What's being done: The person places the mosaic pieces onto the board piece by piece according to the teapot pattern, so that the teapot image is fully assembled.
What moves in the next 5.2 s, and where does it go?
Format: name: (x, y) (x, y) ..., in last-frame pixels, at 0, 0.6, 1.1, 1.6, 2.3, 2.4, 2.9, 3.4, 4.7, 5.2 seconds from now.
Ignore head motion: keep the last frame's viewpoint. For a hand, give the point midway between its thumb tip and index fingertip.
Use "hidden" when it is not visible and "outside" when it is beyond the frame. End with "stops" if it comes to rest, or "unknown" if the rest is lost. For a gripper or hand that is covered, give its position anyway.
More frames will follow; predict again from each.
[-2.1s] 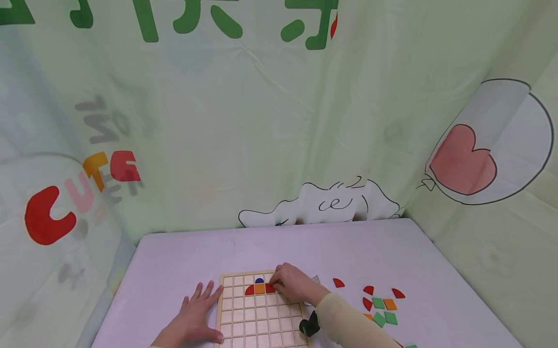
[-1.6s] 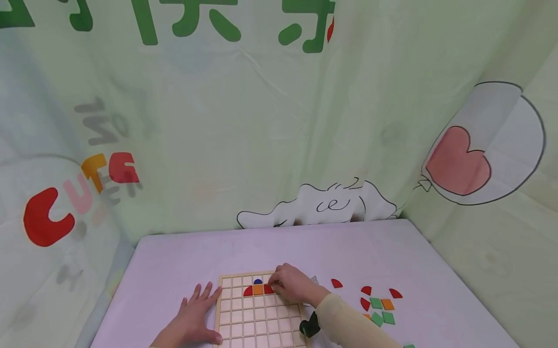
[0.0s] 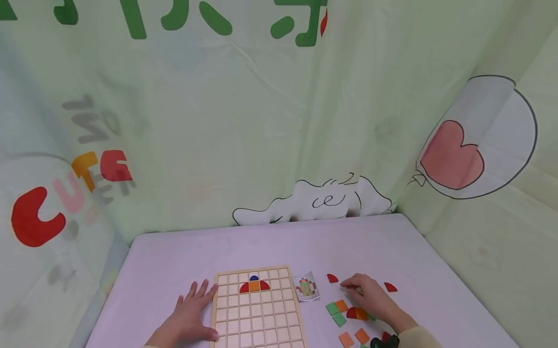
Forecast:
green square mosaic piece: (332, 308) (332, 308) (332, 308) (330, 306) (331, 305) (330, 305) (326, 302) (295, 297) (248, 297) (245, 299)
right hand: (354, 289) (346, 306) (346, 307) (344, 306) (344, 306) (344, 306) (339, 303) (309, 298) (263, 298) (259, 299)

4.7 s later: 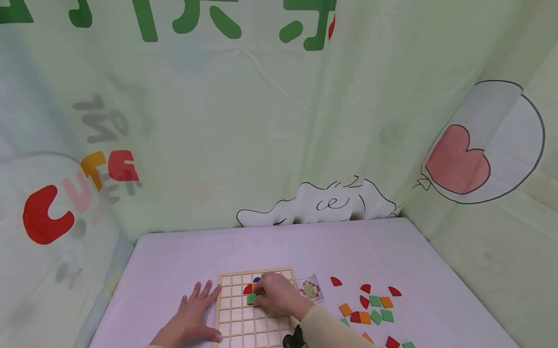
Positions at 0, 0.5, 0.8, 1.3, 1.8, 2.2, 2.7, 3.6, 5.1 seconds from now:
right hand: (266, 300) (263, 301) (263, 301) (263, 301) (270, 296) (294, 285) (340, 281) (382, 297) (381, 293)

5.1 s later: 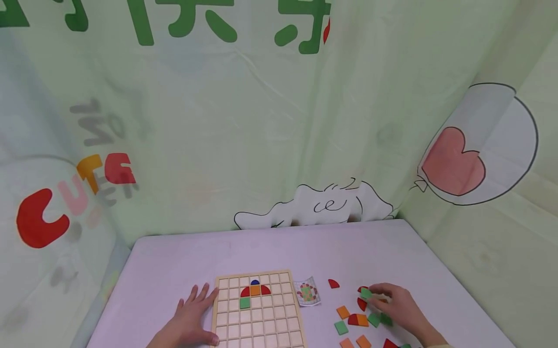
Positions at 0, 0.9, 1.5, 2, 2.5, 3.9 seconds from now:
green square mosaic piece: (366, 294) (304, 288) (265, 296) (257, 299) stops
right hand: (378, 295) (318, 289) (279, 296) (270, 299) (270, 302) (275, 299)

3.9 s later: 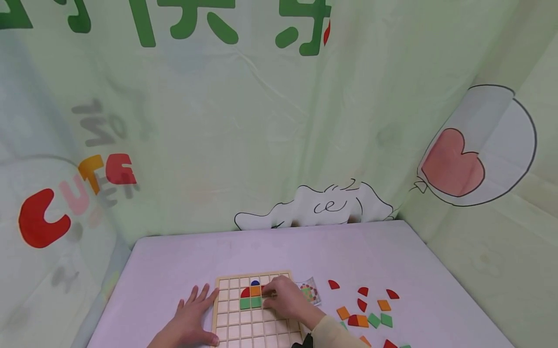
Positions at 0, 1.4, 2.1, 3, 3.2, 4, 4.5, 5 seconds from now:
green square mosaic piece: (386, 320) (386, 320) (386, 319) (390, 317) (388, 315) (339, 296) (304, 296) (278, 298)
right hand: (276, 300) (394, 308) (398, 320) (401, 320) (398, 316) (353, 296) (318, 296) (292, 298)

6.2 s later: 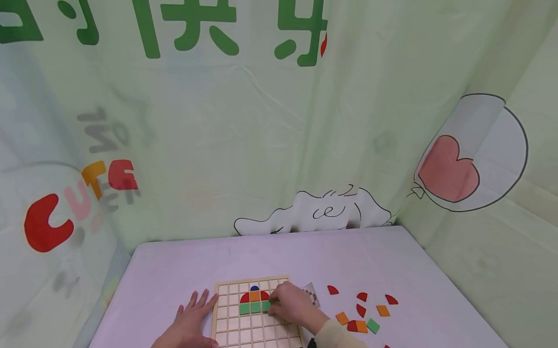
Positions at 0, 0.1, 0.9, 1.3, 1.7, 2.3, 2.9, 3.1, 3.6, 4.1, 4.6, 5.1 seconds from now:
right hand: (281, 307) (280, 307) (281, 308) (281, 308) (281, 306) (288, 300) (335, 294) (353, 296) (382, 308) (385, 324) (385, 329) (391, 329)

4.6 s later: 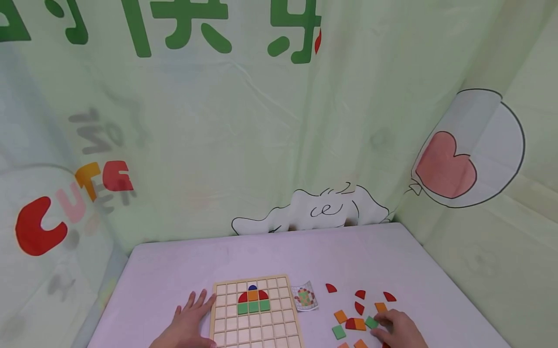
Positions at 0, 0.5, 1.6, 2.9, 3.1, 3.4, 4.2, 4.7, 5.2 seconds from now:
green square mosaic piece: (371, 322) (374, 323) (364, 314) (280, 314) (272, 315) (262, 318) (254, 319) stops
right hand: (384, 326) (389, 326) (377, 315) (295, 312) (288, 314) (280, 317) (271, 319) stops

